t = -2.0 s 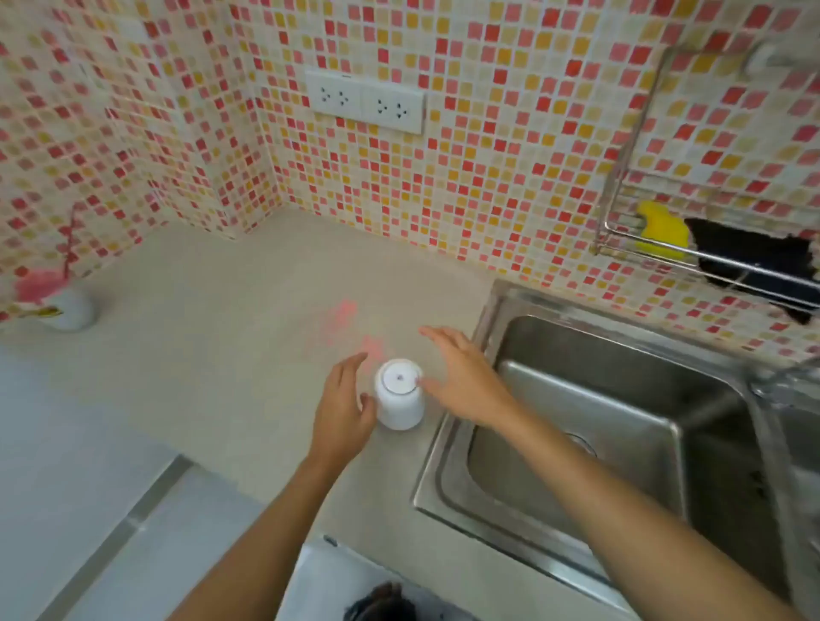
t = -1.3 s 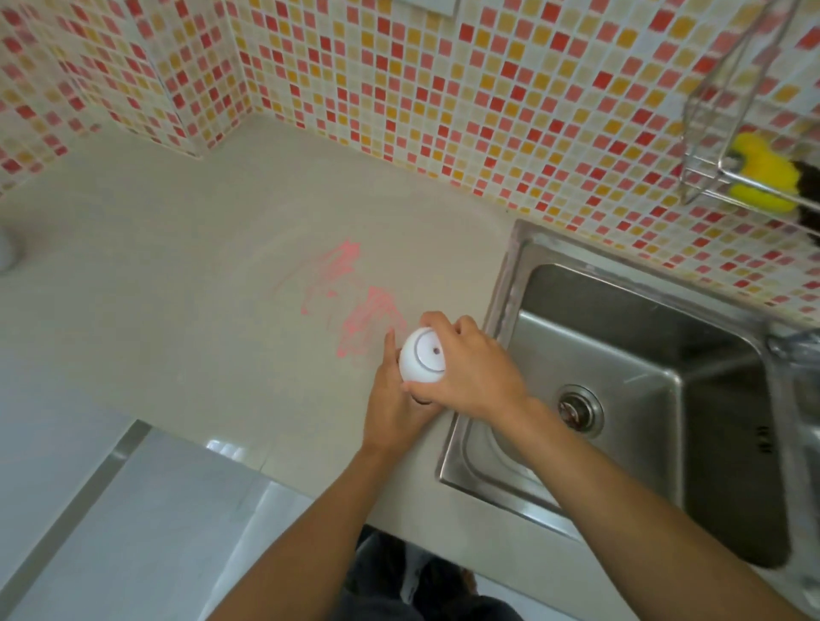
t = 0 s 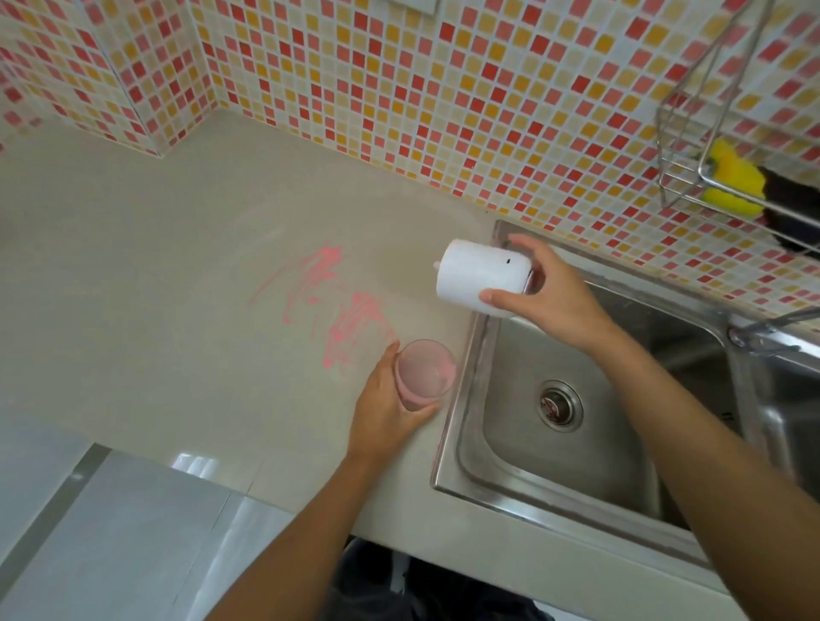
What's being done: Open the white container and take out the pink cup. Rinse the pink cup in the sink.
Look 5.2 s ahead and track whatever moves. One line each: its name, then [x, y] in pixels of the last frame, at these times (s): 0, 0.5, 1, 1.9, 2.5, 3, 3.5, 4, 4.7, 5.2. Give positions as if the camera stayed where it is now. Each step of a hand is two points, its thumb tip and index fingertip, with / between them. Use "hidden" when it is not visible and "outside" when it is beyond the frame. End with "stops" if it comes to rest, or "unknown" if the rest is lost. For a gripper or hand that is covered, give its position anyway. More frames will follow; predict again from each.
white cylindrical container cover: [484, 277] [442, 301] [435, 301] stops
translucent pink cup: [424, 373] [425, 374] [428, 378] [549, 409] [585, 397] [724, 372] [769, 366] [798, 383] [781, 374] [787, 372]
chrome faucet handle: hidden hidden [745, 339] [745, 339] [745, 339] [745, 339] [740, 339] [728, 337] [741, 337] [742, 340]
left hand: [445, 403]/[397, 342] [448, 399]/[409, 351] [453, 407]/[417, 353] [517, 414]/[541, 387] [558, 401]/[589, 366] [711, 402]/[714, 345] [777, 409]/[765, 351] [807, 424]/[804, 367] [798, 416]/[777, 356] [802, 410]/[781, 350]
right hand: [483, 299]/[507, 238] [425, 337]/[454, 282] [509, 417]/[536, 381] [630, 476]/[644, 453] [628, 477]/[643, 450] [790, 387]/[819, 380] [761, 363]/[755, 334] [750, 356]/[739, 338] [786, 342]/[769, 345] [793, 351]/[777, 348]

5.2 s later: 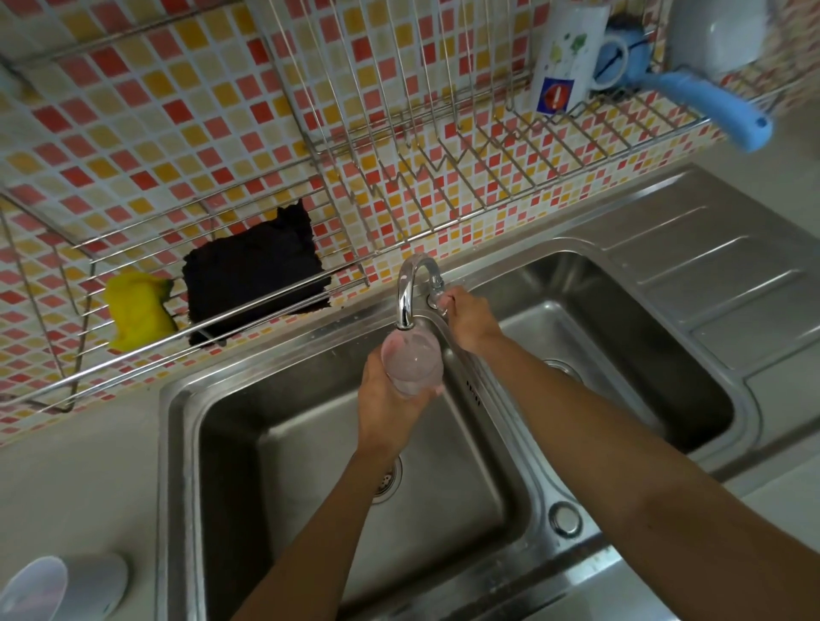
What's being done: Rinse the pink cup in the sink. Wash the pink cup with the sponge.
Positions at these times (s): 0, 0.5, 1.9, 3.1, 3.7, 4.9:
translucent pink cup: [411, 362] [404, 363] [373, 431] [163, 471] [196, 461] [272, 421]
yellow sponge: [138, 309] [138, 309] [138, 309] [123, 295] [215, 469] [302, 421]
left hand: [445, 387]/[397, 345] [438, 392]/[387, 352] [348, 457]/[356, 410] [197, 502]/[128, 452] [213, 487]/[165, 432] [286, 451]/[257, 386]
right hand: [449, 302]/[444, 304] [441, 314]/[444, 301] [476, 390]/[478, 360] [120, 318]/[136, 287] [242, 482]/[194, 469] [324, 436]/[297, 432]

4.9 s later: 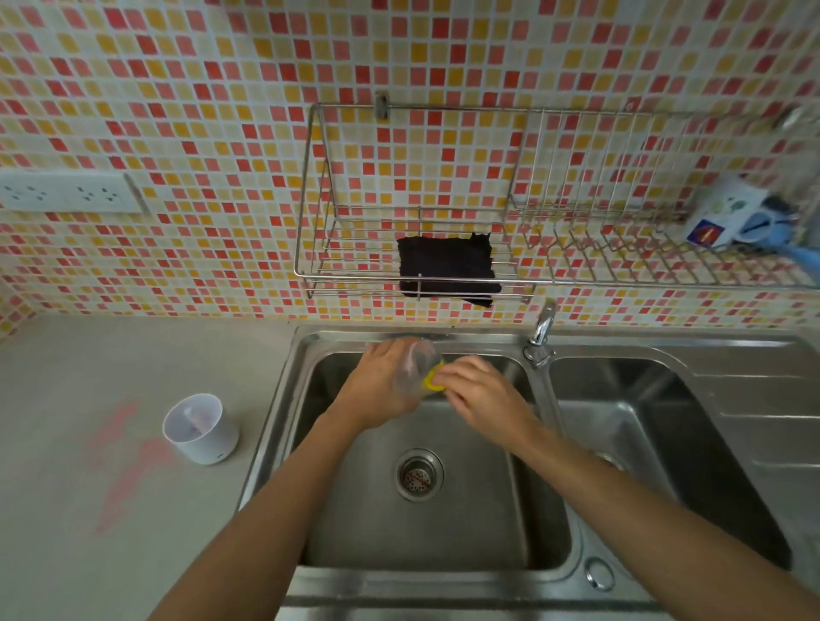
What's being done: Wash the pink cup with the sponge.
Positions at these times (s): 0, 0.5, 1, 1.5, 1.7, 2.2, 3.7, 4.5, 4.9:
translucent pink cup: [418, 366] [395, 370] [400, 378] [398, 374] [401, 370] [400, 374] [398, 370] [396, 361] [400, 360]
yellow sponge: [436, 378] [401, 392] [413, 396] [424, 401] [422, 395] [421, 377] [418, 373] [410, 361] [409, 372]
left hand: [418, 392]/[418, 338] [397, 396]/[390, 344] [393, 400]/[402, 352] [395, 403]/[403, 348] [407, 405]/[400, 344] [399, 398]/[404, 346] [409, 405]/[398, 346] [396, 384]/[399, 332] [398, 385]/[404, 333]
right hand: [448, 394]/[432, 382] [418, 399]/[390, 386] [424, 398]/[398, 392] [419, 407]/[407, 395] [418, 399]/[406, 387] [437, 405]/[406, 391] [433, 395]/[408, 379] [411, 386]/[399, 374] [410, 383]/[394, 377]

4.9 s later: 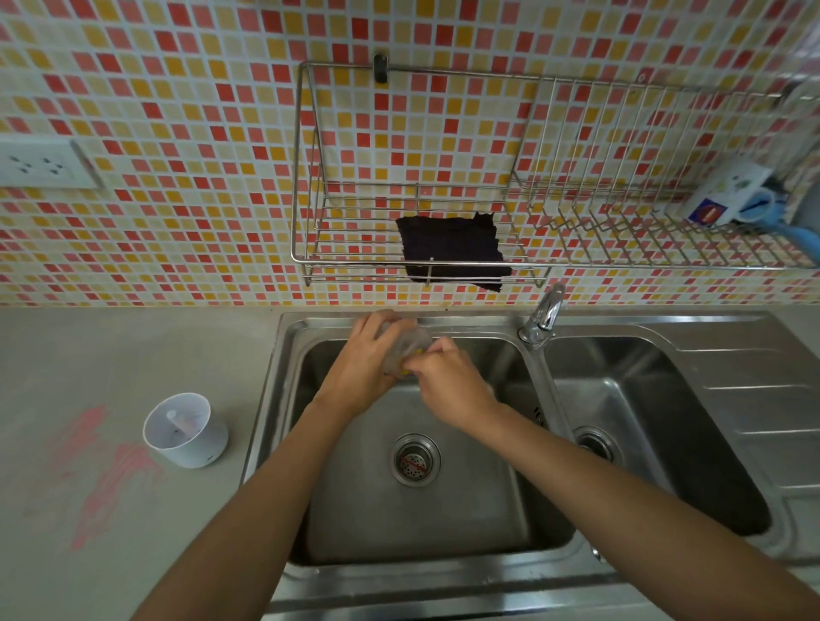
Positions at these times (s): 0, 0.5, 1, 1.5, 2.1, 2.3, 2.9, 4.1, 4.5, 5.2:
translucent pink cup: [406, 350] [401, 353] [399, 338] [405, 352] [412, 350] [409, 344] [406, 354] [397, 354] [396, 369] [380, 371]
yellow sponge: [411, 360] [415, 360] [410, 351] [418, 367] [427, 355] [418, 354] [422, 389] [402, 379] [417, 401] [441, 374]
left hand: [404, 376]/[410, 321] [397, 379]/[408, 321] [410, 376]/[392, 312] [403, 382]/[412, 321] [414, 384]/[419, 318] [422, 379]/[409, 315] [406, 385]/[412, 326] [401, 392]/[395, 329] [398, 404]/[404, 342] [388, 404]/[381, 337]
right hand: [419, 374]/[401, 367] [437, 390]/[409, 370] [429, 365]/[406, 354] [436, 381]/[411, 365] [446, 372]/[427, 362] [438, 373]/[416, 358] [416, 375]/[398, 368] [417, 378]/[395, 369] [423, 396]/[402, 385] [437, 363]/[429, 346]

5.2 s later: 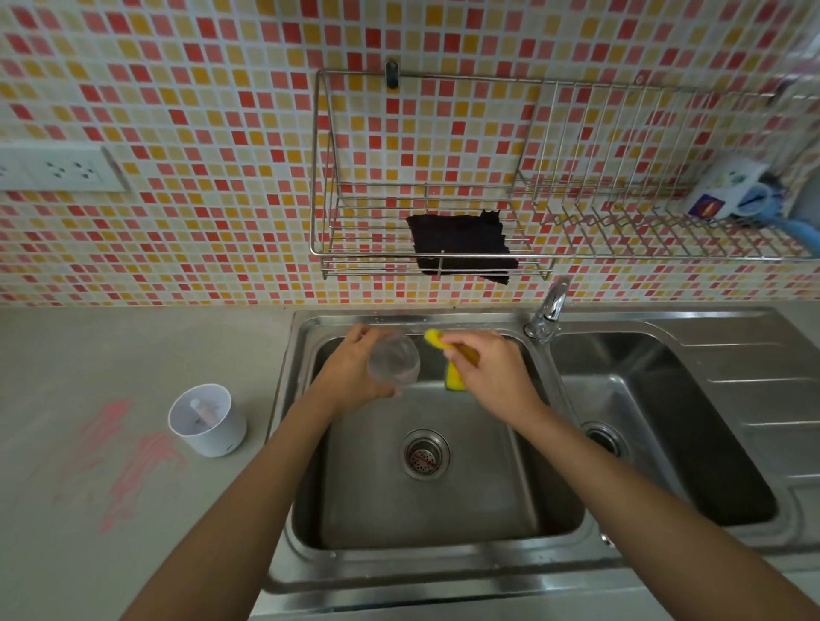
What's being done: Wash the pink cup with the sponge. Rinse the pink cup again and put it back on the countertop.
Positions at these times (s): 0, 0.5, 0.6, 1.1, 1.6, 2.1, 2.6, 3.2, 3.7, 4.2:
translucent pink cup: [393, 361] [377, 349] [374, 352] [397, 354] [494, 364] [522, 354] [527, 370] [524, 377] stops
yellow sponge: [452, 362] [388, 225] [386, 237] [390, 244] stops
left hand: [401, 392]/[393, 329] [388, 376]/[376, 311] [384, 378]/[372, 315] [408, 378]/[400, 319] [506, 392]/[502, 344] [542, 380]/[533, 327] [552, 395]/[529, 355] [549, 399]/[522, 359] stops
right hand: [448, 351]/[441, 335] [388, 209]/[387, 205] [389, 220]/[386, 227] [449, 264]/[442, 241] [549, 348]/[553, 328] [535, 345]/[520, 331] [532, 347]/[519, 339] [532, 352]/[516, 342] [522, 340]/[524, 340] [550, 321]/[544, 328]

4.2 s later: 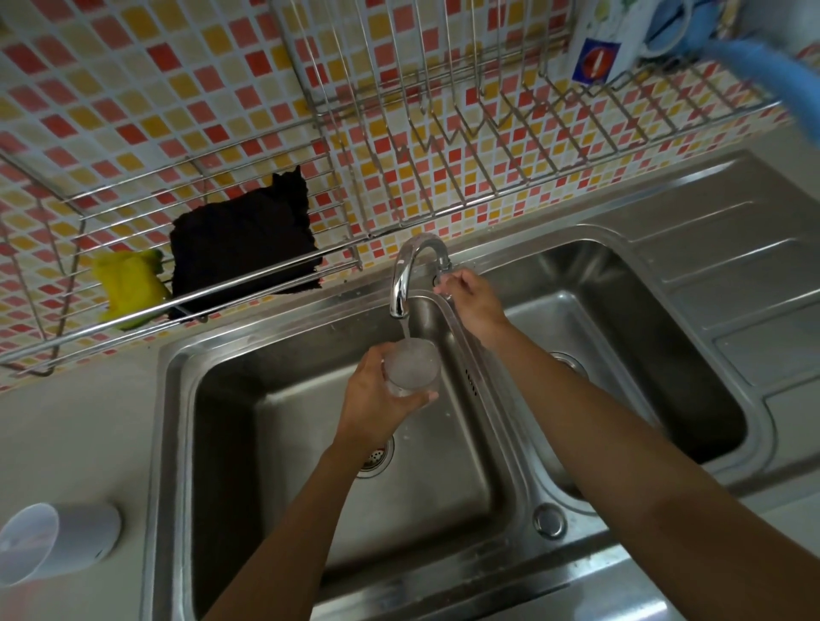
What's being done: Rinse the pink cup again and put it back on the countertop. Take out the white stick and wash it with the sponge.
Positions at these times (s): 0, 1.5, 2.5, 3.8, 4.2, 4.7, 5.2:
translucent pink cup: [411, 368] [360, 480] [104, 608] outside stops
small white stick: [28, 545] [28, 545] [28, 545] [28, 545] [6, 545] outside [105, 440]
left hand: [438, 395]/[401, 348] [353, 511]/[371, 464] outside/[64, 590] outside/[3, 526] outside outside [76, 451]/[76, 441]
right hand: [446, 277]/[440, 288] [433, 503]/[447, 454] [305, 535]/[313, 499] outside/[20, 501] outside/[28, 504] outside [108, 286]/[110, 264]

